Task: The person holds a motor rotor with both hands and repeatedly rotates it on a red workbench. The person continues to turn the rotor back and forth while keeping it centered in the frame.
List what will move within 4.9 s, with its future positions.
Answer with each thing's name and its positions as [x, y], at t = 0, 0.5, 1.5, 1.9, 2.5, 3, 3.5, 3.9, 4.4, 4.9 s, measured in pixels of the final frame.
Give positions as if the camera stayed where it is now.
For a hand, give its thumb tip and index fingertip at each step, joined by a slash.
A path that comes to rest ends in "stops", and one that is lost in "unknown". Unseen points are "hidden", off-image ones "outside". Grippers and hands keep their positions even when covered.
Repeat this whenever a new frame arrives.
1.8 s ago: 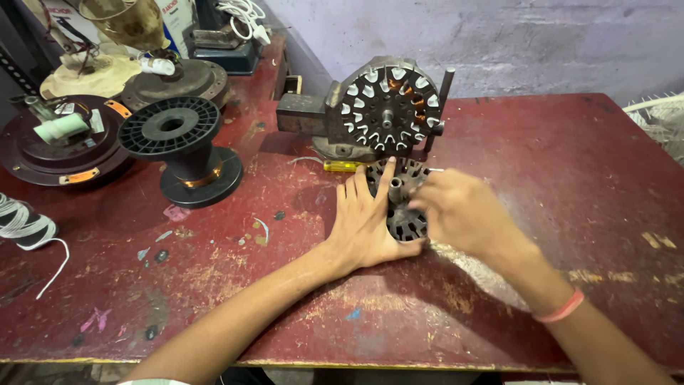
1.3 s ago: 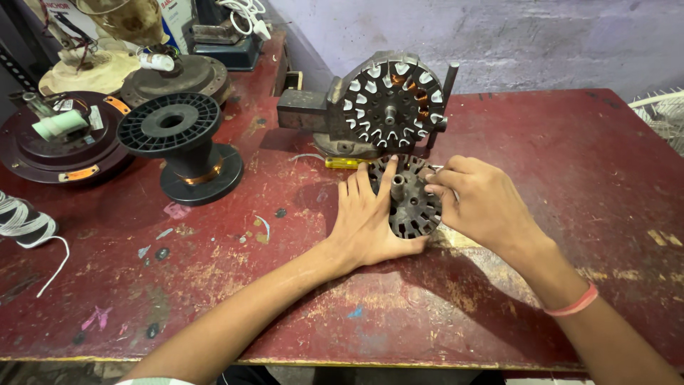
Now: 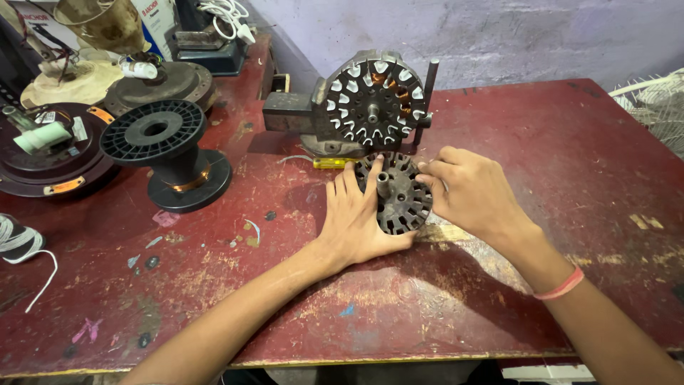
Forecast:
right hand: [425, 179]/[424, 171] [408, 202]/[406, 195] [424, 190]/[414, 186] [413, 200]/[407, 198] [424, 186]/[417, 184] [418, 191]/[409, 190] [426, 175]/[412, 172] [420, 178]/[407, 170] [419, 183]/[404, 173] [420, 175]/[404, 170]

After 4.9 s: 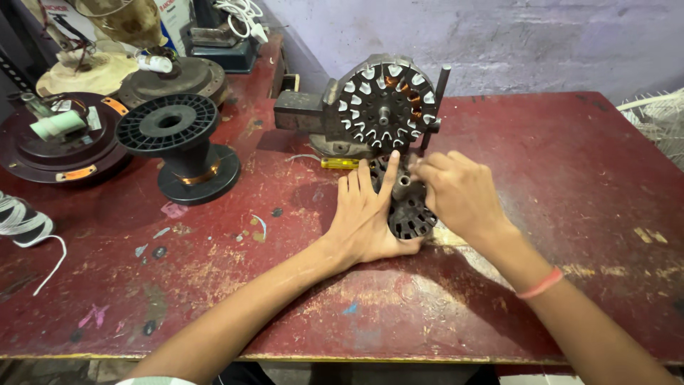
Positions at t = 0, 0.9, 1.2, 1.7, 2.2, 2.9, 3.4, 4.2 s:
right hand: [429, 178]/[413, 172] [412, 180]/[412, 168] [415, 180]/[415, 169] [423, 190]/[419, 182] [427, 214]/[417, 203] [426, 226]/[413, 215] [440, 193]/[427, 189] [414, 219]/[406, 205]

